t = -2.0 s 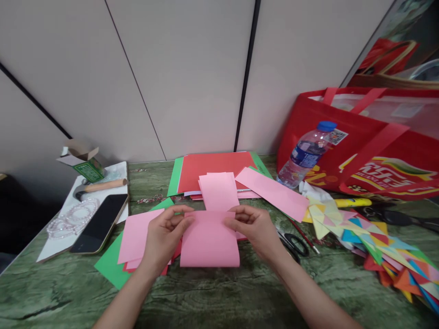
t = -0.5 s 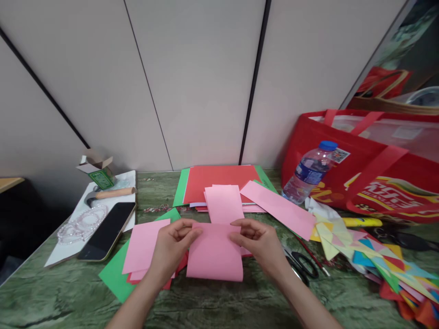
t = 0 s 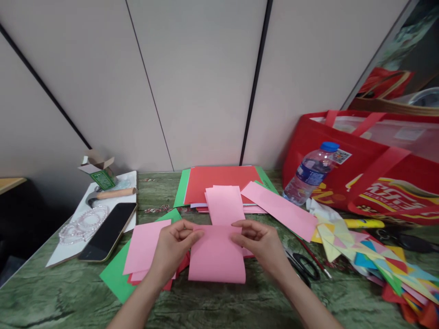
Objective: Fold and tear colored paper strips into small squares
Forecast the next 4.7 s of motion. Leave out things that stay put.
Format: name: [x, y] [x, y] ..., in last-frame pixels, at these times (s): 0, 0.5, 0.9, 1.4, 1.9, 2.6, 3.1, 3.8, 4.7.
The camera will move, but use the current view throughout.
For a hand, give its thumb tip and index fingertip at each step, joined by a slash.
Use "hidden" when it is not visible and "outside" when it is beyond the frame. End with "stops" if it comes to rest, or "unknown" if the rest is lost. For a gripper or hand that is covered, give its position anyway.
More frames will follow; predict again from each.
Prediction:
pink paper strip: [217, 254] [221, 237] [212, 228] [210, 246] [213, 249] [213, 247] [214, 248] [219, 242] [215, 239]
left hand: [206, 232]/[199, 235] [202, 242]/[211, 238] [207, 267]/[222, 252] [205, 228]/[191, 204] [213, 235]/[209, 226] [212, 232]/[208, 228] [214, 233]/[209, 229] [219, 242]/[217, 229] [219, 244]/[216, 231]
right hand: [231, 237]/[231, 230] [234, 229]/[238, 224] [228, 232]/[222, 246] [225, 243]/[235, 259] [230, 243]/[241, 257] [232, 235]/[233, 232] [231, 235]/[233, 233] [232, 244]/[230, 233] [233, 255]/[227, 231]

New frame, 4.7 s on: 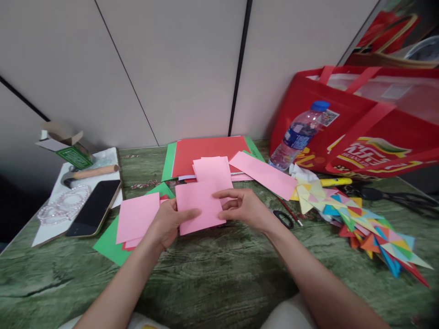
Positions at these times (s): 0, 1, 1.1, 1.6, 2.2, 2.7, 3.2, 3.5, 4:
left hand: [204, 210]/[201, 199] [199, 205]/[196, 196] [198, 204]/[195, 195] [194, 199]/[193, 193] [197, 202]/[198, 197] [193, 200]/[194, 199] [189, 196]/[189, 196] [185, 194]/[186, 198] [181, 191]/[182, 200]
right hand: [218, 218]/[212, 198] [217, 215]/[210, 194] [217, 214]/[210, 194] [215, 212]/[210, 194] [219, 197]/[222, 197] [219, 198]/[222, 198] [217, 200]/[220, 201] stops

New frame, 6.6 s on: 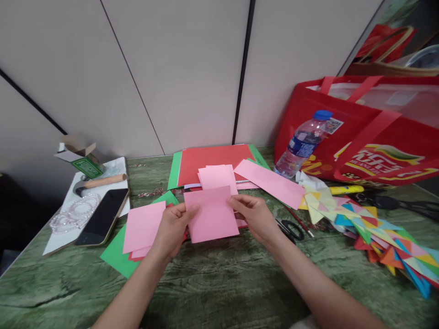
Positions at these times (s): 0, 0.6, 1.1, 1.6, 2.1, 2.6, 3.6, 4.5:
pink paper strip: [211, 214] [212, 214] [214, 214] [215, 211] [217, 210] [226, 205] [227, 201] [216, 217]
left hand: [202, 207]/[204, 208] [202, 208]/[203, 213] [203, 207]/[206, 206] [200, 204]/[198, 218] [204, 205]/[202, 222] [215, 214]/[210, 233] [215, 215]/[217, 227] [194, 231]/[206, 230]
right hand: [229, 201]/[227, 202] [229, 202]/[229, 202] [230, 199]/[229, 200] [233, 199]/[230, 203] [235, 197]/[231, 201] [245, 193]/[242, 196] [249, 195]/[246, 197] [229, 212]/[224, 218]

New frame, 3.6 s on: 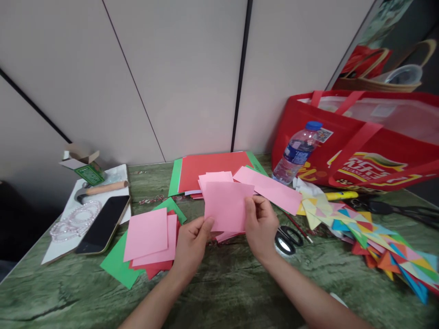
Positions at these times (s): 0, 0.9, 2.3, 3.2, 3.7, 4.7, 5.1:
pink paper strip: [228, 207] [217, 222] [146, 234] stops
pink paper strip: [216, 177] [216, 177] [216, 177] [219, 200] [216, 246] [227, 243] [229, 243]
left hand: [216, 220]/[218, 232] [196, 237]/[208, 236] [139, 211]/[139, 203] [195, 204]/[200, 205] [208, 213]/[212, 208] [210, 219]/[215, 214] [210, 223]/[213, 211]
right hand: [248, 200]/[246, 202] [230, 217]/[225, 223] [233, 235]/[217, 215] [226, 226]/[223, 230] [221, 222]/[219, 225] [224, 217]/[220, 216] [225, 219]/[219, 217]

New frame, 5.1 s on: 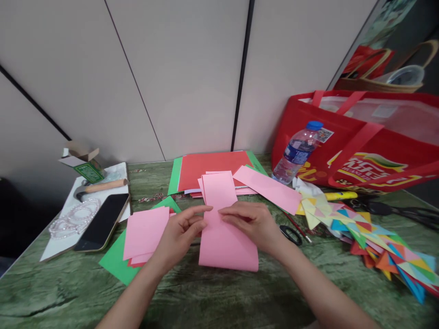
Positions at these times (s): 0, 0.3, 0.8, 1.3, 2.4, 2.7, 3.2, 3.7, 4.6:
pink paper strip: [228, 242] [230, 242] [231, 242] [229, 241] [227, 240] [226, 243] [223, 231] [216, 214] [215, 215]
left hand: [209, 221]/[213, 209] [211, 222]/[214, 213] [211, 222]/[212, 216] [208, 220]/[210, 216] [207, 220]/[207, 215] [208, 221]/[209, 219] [210, 220]/[208, 206] [215, 218]/[213, 210] [206, 215]/[208, 206]
right hand: [224, 218]/[218, 216] [225, 219]/[218, 217] [225, 220]/[220, 217] [225, 219]/[221, 213] [230, 218]/[223, 212] [228, 221]/[222, 223] [230, 209]/[229, 216] [234, 201]/[230, 204] [234, 201]/[230, 205]

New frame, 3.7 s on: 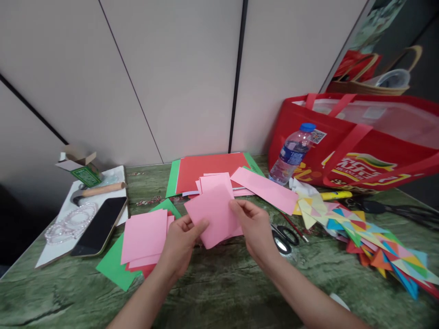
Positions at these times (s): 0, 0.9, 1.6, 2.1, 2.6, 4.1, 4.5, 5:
pink paper strip: [213, 216] [212, 217] [211, 218] [212, 218] [210, 219] [219, 207] [206, 216] [214, 240]
left hand: [212, 220]/[211, 212] [204, 216]/[206, 208] [198, 213]/[202, 210] [192, 209]/[198, 213] [189, 208]/[194, 212] [213, 218]/[220, 222] [193, 211]/[197, 216] [211, 233]/[214, 239]
right hand: [231, 203]/[227, 206] [231, 203]/[227, 207] [229, 204]/[226, 208] [229, 204]/[226, 208] [228, 205]/[225, 208] [237, 199]/[234, 201] [219, 212]/[224, 197] [216, 224]/[212, 227]

